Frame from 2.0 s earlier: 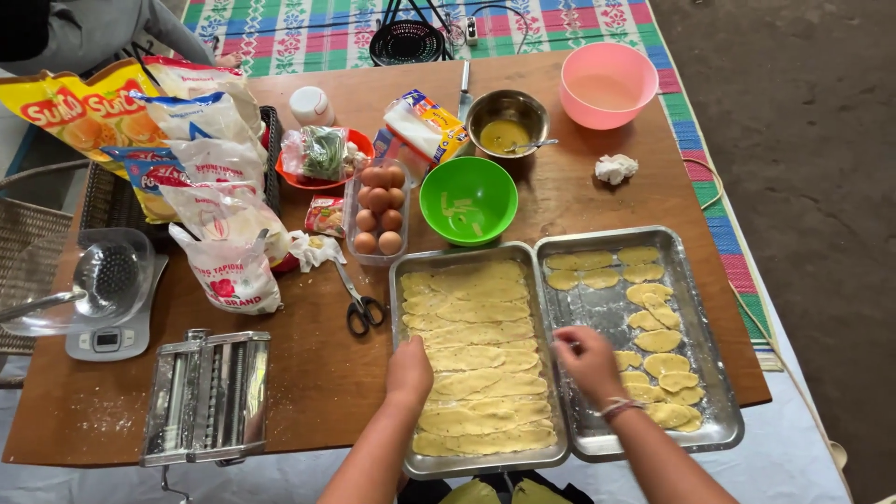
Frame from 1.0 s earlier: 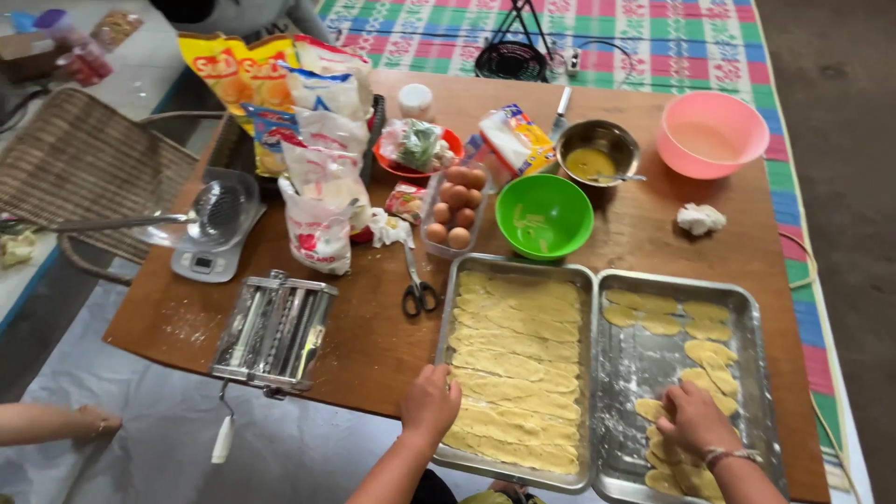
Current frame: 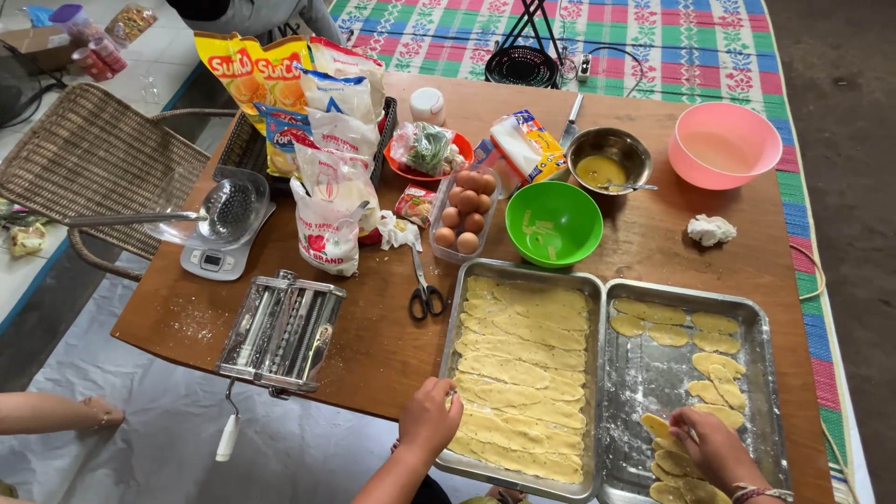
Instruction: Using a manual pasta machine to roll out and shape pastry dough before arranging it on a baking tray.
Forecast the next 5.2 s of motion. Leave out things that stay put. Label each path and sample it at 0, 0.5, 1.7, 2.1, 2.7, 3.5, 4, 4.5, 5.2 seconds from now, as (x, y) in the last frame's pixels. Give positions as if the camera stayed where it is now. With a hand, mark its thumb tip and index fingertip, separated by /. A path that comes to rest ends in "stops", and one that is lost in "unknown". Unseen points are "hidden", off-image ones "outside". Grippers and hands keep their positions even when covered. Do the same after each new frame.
pasta machine crank with white grip: (228, 433) (228, 433) (228, 433) (228, 433) (228, 433) (227, 432) (248, 433) (240, 432) (235, 451)
flat yellow dough piece: (657, 427) (647, 400) (171, 319) (187, 313) (171, 317) (126, 315) (106, 303) (113, 304) (123, 305)
left hand: (454, 397)/(454, 391) (462, 396)/(464, 396) (241, 327)/(242, 329) (242, 320)/(244, 321) (226, 316)/(231, 318) (211, 318)/(207, 319) (225, 310)/(215, 314) (228, 310)/(221, 314) (232, 311)/(226, 315)
right hand: (670, 433)/(670, 430) (655, 417)/(656, 405) (252, 344)/(261, 328) (281, 395)/(294, 379) (327, 463)/(336, 452) (217, 433)/(242, 432) (235, 446)/(260, 449) (229, 441)/(229, 453) (221, 446)/(219, 470)

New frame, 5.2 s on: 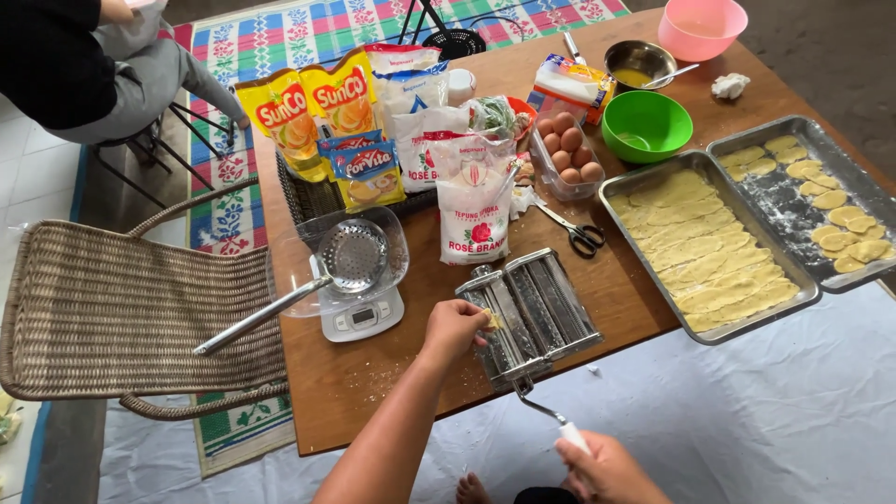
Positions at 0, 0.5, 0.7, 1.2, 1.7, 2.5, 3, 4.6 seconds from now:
pasta machine crank with white grip: (573, 437) (574, 418) (538, 431) (477, 473) (608, 420) (591, 432) (581, 439) hidden
left hand: (488, 315)/(487, 322) (487, 318)/(488, 325) (482, 321)/(484, 326) (477, 326)/(479, 325) (480, 325)/(482, 328) (481, 333)/(480, 334) (471, 318)/(468, 331) (450, 303)/(488, 317)
right hand: (556, 443)/(571, 464) (558, 420)/(565, 432) (523, 432)/(531, 442) (455, 484)/(482, 493) (582, 433)/(599, 447) unknown

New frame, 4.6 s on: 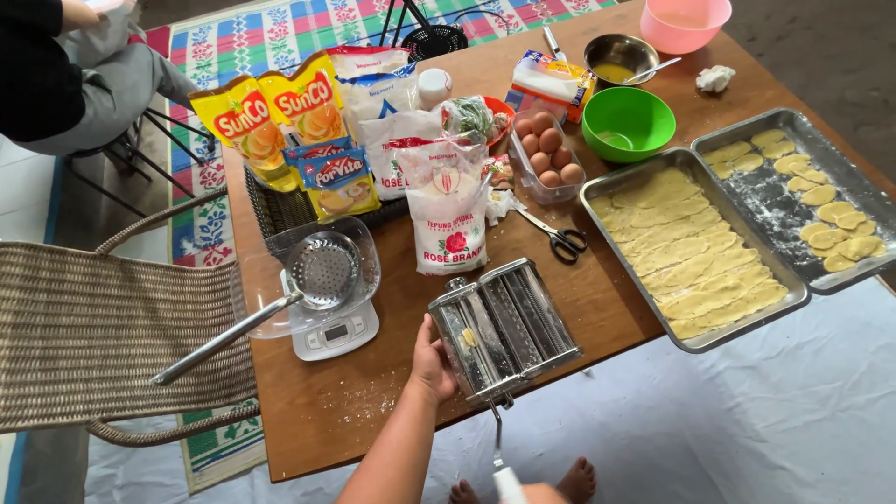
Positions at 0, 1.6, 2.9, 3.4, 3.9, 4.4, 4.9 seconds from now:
pasta machine crank with white grip: hidden (580, 459) (534, 455) (534, 455) (534, 455) (534, 455) hidden
flat yellow dough piece: hidden hidden (439, 410) (494, 451) (592, 414) (753, 342) (767, 326)
left hand: (427, 315)/(468, 328) (423, 326)/(452, 344) (437, 402)/(446, 376) (460, 438)/(487, 411) (547, 409)/(557, 394) (671, 369)/(657, 366) (700, 349)/(685, 348)

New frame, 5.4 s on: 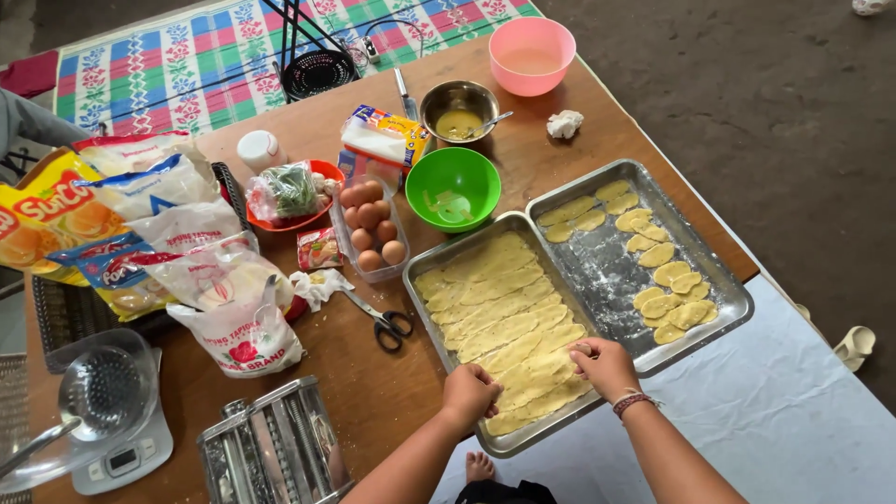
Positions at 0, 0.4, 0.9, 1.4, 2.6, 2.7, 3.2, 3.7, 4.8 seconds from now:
flat yellow dough piece: hidden hidden hidden hidden hidden hidden (674, 300) (600, 294) outside
left hand: (500, 386)/(494, 391) (493, 385)/(494, 385) (476, 387)/(488, 388) (485, 396)/(481, 381) (431, 431)/(430, 432) (432, 430)/(431, 432) (427, 429)/(428, 431) (423, 437)/(427, 435) outside
right hand: (574, 354)/(569, 351) (578, 347)/(575, 345) (575, 343)/(579, 356) (665, 316)/(671, 317) (671, 303)/(673, 308) (666, 301)/(677, 308) (665, 305)/(670, 297) (603, 299)/(610, 294) outside

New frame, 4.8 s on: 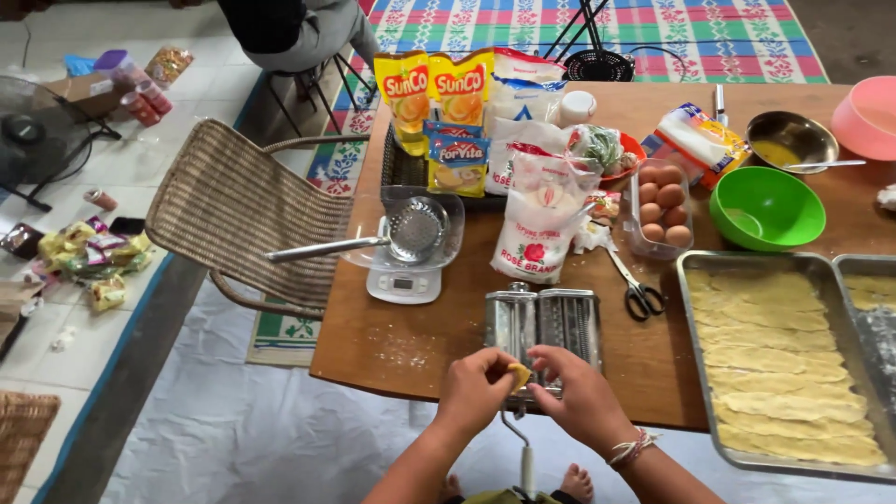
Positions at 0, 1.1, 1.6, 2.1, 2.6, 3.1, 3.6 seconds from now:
pasta machine crank with white grip: (528, 468) (518, 469) (443, 462) (582, 477) (497, 460) (442, 464) (582, 481)
flat yellow dough piece: (518, 375) (504, 335) stops
left hand: (516, 374)/(519, 375) (493, 334)/(493, 334) (493, 337)/(494, 334) (493, 342)/(495, 338) (491, 340)/(495, 337) (486, 344)/(493, 341) (478, 320)/(483, 332)
right hand: (532, 390)/(529, 357) (513, 475)/(526, 471) (436, 480)/(429, 484) (571, 493)/(564, 496) (487, 474)/(489, 483) (431, 479)/(431, 495) (576, 497)/(567, 493)

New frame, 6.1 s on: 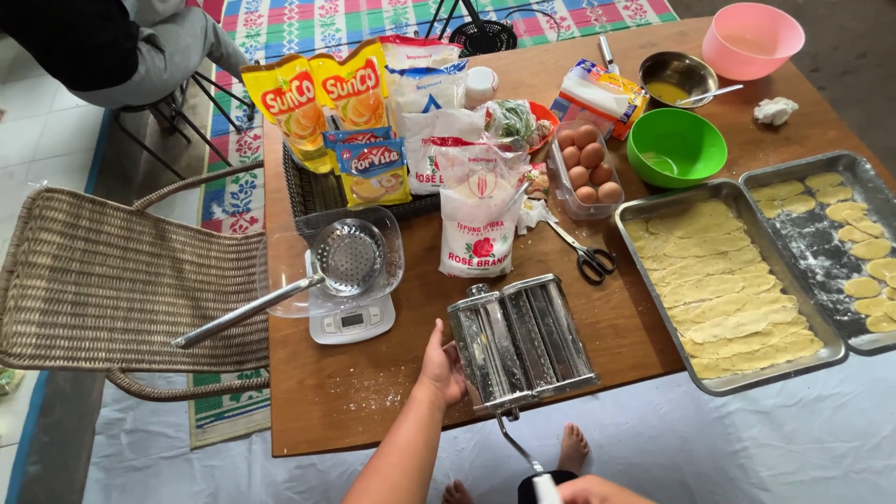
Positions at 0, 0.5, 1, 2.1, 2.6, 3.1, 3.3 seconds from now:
flat yellow dough piece: hidden hidden (415, 382) (580, 405) (634, 384) (728, 357) (742, 331)
left hand: (440, 320)/(469, 339) (440, 325)/(466, 344) (397, 381)/(413, 368) (527, 399)/(545, 385) (559, 341)/(633, 355) (710, 355)/(714, 346) (714, 331)/(724, 320)

